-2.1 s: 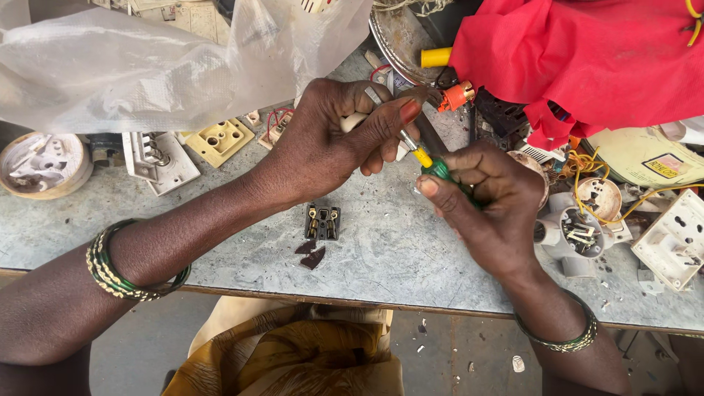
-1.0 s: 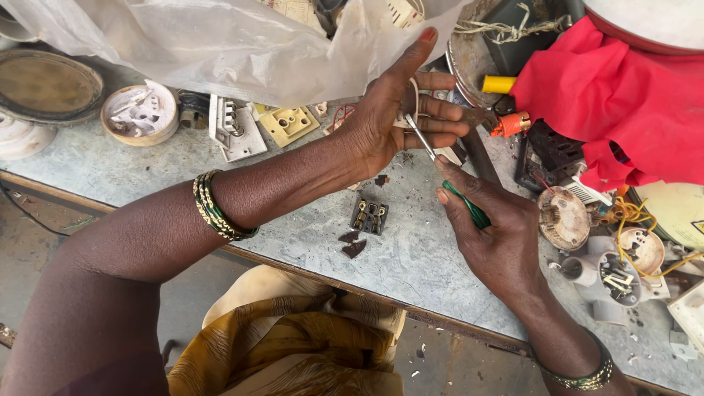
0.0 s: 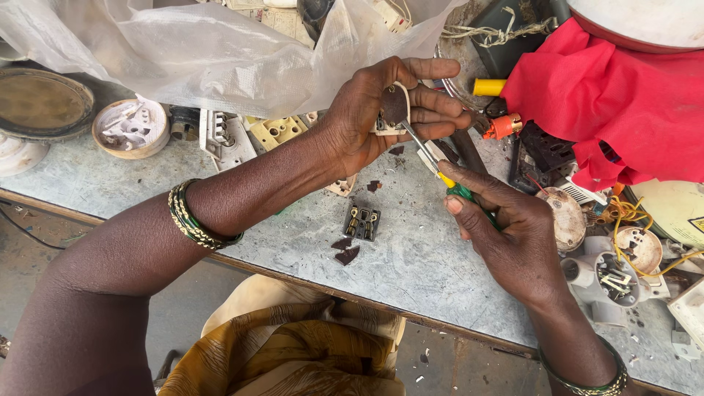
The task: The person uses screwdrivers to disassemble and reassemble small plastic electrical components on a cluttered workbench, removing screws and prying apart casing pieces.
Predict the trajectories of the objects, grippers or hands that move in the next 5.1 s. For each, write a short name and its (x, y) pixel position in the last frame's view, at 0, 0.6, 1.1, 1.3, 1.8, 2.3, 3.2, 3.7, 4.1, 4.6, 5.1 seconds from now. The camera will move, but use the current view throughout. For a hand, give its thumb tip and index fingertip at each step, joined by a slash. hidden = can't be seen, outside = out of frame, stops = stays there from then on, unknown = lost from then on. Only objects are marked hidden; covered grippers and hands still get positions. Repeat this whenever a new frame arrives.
green screwdriver with yellow collar: (449, 183) (440, 175) (441, 175) (450, 165) (452, 182) (460, 189) (396, 211) (414, 196) stops
cream plastic switch housing: (393, 111) (401, 115) (410, 120) (413, 121) hidden hidden hidden hidden hidden (387, 149) (384, 179)
dark brown cover plate: (394, 105) (403, 106) (413, 114) (415, 116) hidden hidden (361, 167) stops
left hand: (410, 80)/(455, 74) (415, 81)/(465, 86) (422, 74)/(474, 95) (421, 82)/(469, 95) (448, 107)/(438, 123) (439, 140)/(394, 137) (440, 120)/(410, 127) (429, 106)/(391, 139) (418, 104)/(400, 138) (421, 162)/(402, 170) (398, 196)/(401, 187)
right hand: (448, 207)/(446, 167) (435, 197)/(440, 167) (434, 192)/(442, 161) (449, 179)/(441, 158) (470, 201)/(437, 177) (457, 212)/(451, 184) (398, 230)/(395, 202) (417, 186)/(397, 167) (449, 186)/(443, 176) (511, 231)/(487, 224) (547, 255)/(544, 242)

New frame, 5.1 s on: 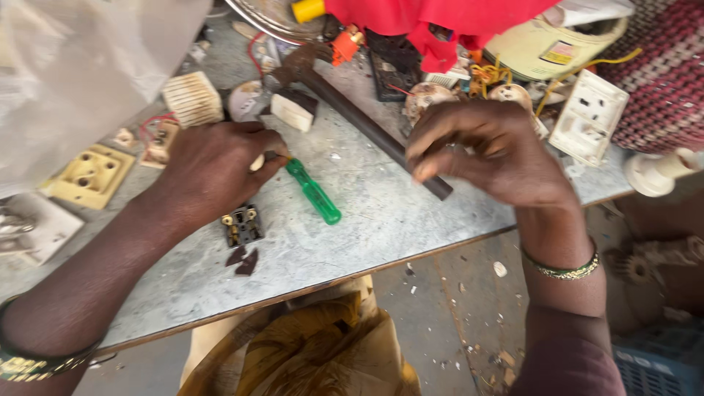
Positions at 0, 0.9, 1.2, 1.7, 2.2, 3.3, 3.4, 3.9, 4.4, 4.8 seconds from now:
green screwdriver with yellow collar: (293, 165) (293, 165) (293, 165) (293, 165) (333, 40) (321, 143) (321, 146) (314, 157) (319, 153) (316, 161)
cream plastic switch housing: (257, 162) (234, 136) (217, 123) (180, 95) (172, 95) (225, 135) (228, 136) (231, 151) (235, 164) (237, 174)
left hand: (282, 171)/(281, 161) (266, 127)/(245, 117) (283, 112)/(255, 107) (110, 0)/(245, 68) outside/(246, 61) (196, 48)/(280, 116) (196, 49)/(281, 119) (241, 85)/(287, 143) (270, 108)/(293, 113) (278, 131)/(299, 149)
right hand: (426, 166)/(419, 154) (527, 200)/(526, 183) (514, 208)/(516, 181) (331, 208)/(316, 158) (364, 75)/(343, 37) (353, 158)/(324, 148) (357, 160)/(321, 151) (349, 171)/(307, 164) (323, 173)/(312, 142) (325, 172)/(308, 140)

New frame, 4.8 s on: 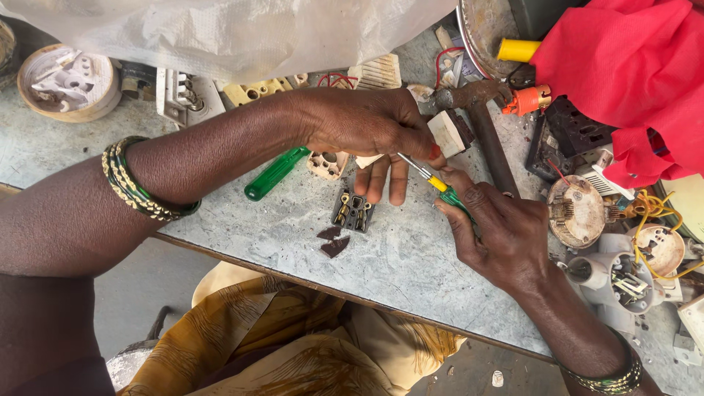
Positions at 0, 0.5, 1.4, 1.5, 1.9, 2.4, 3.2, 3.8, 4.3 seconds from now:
green screwdriver with yellow collar: (441, 187) (442, 179) (453, 183) (453, 183) (467, 171) (463, 176) (447, 181) (443, 184) (440, 183)
cream plastic switch housing: (368, 158) (374, 142) (399, 129) (404, 128) (425, 123) (425, 133) (406, 149) (423, 124) (417, 127)
left hand: (438, 146)/(433, 168) (434, 153)/(431, 151) (454, 90)/(452, 121) (459, 97)/(459, 127) (455, 84)/(470, 94) (463, 101)/(454, 126) (454, 103)/(447, 150) (438, 54)/(426, 143) (464, 108)/(429, 131)
right hand: (443, 203)/(451, 167) (444, 198)/(452, 163) (457, 207)/(454, 167) (458, 206)/(453, 166) (464, 193)/(471, 156) (464, 199)/(474, 165) (451, 206)/(459, 175) (451, 207)/(453, 176) (444, 208)/(451, 175)

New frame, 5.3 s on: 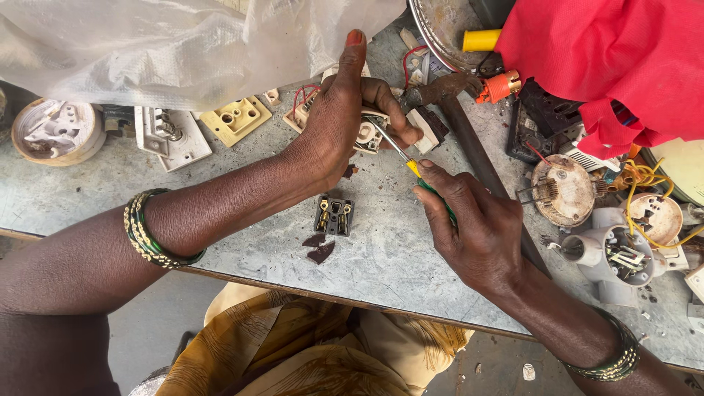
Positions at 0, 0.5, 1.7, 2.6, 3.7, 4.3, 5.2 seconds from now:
green screwdriver with yellow collar: (417, 173) (402, 171) (455, 176) (426, 177) (409, 152) (403, 147) (438, 115)
cream plastic switch housing: (370, 132) (364, 122) (367, 121) (358, 120) (366, 108) (369, 96) (395, 71)
small cream switch rocker: (365, 133) (360, 126) (407, 203) stops
left hand: (350, 34)/(393, 125) (343, 41)/(387, 106) (389, 62)/(398, 107) (366, 42)/(399, 113) (353, 14)/(388, 97) outside/(399, 92) (383, 8)/outside
right hand: (420, 194)/(426, 164) (401, 188)/(406, 171) (456, 201)/(453, 167) (444, 194)/(435, 165) (410, 172)/(425, 147) (409, 167)/(418, 148) (433, 138)/(459, 111)

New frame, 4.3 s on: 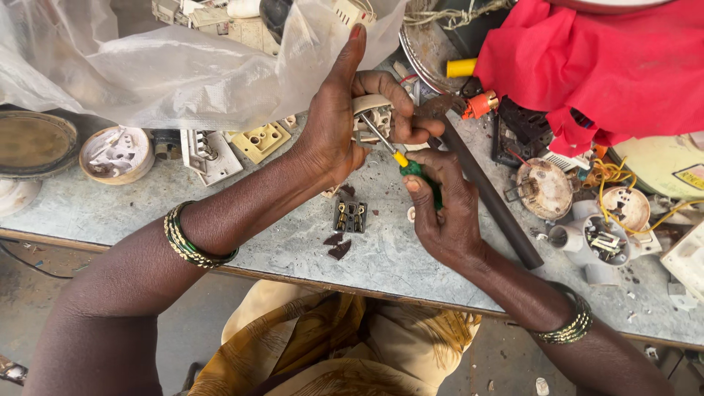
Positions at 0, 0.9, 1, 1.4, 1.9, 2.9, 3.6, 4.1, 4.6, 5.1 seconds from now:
green screwdriver with yellow collar: (403, 162) (430, 132) (429, 137) (431, 185) (435, 185) (426, 190) (426, 190) (426, 190) (430, 190) (459, 138)
cream plastic switch housing: (372, 119) (392, 97) (393, 97) (375, 108) (375, 127) hidden (350, 149) (345, 156) (349, 142) (331, 136)
left hand: (349, 39)/(396, 114) (380, 52)/(417, 39) (404, 94)/(423, 45) (405, 119)/(401, 89) (398, 142)/(388, 112) (399, 118)/(399, 124) (381, 121)/(373, 144) (383, 133)/(378, 155) (360, 70)/(368, 144) (358, 77)/(356, 137)
right hand: (409, 178)/(416, 161) (427, 151)/(447, 127) (426, 155)/(445, 129) (435, 188)/(438, 173) (436, 204)/(446, 183) (338, 253)/(343, 248) (619, 199)/(610, 190) (622, 203)/(616, 197) (438, 219)/(439, 190) (455, 163)/(447, 133)

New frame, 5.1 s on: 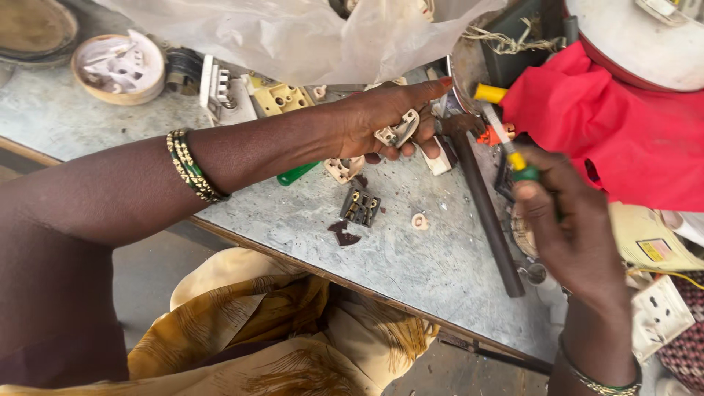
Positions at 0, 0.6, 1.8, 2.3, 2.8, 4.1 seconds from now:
green screwdriver with yellow collar: (518, 164) (457, 184) (440, 187) (439, 187) (454, 176) (459, 196)
cream plastic switch housing: (398, 128) (402, 141) (407, 148) (400, 153) (405, 152) hidden
left hand: (449, 78)/(424, 136) (449, 93)/(433, 152) (453, 93)/(426, 160) (457, 117)/(426, 169) (468, 124)/(445, 118) (465, 150)/(423, 184)
right hand: (521, 188)/(518, 157) (459, 209)/(458, 180) (451, 205)/(454, 180) (443, 206)/(452, 182) (459, 190)/(469, 171) (453, 201)/(468, 188)

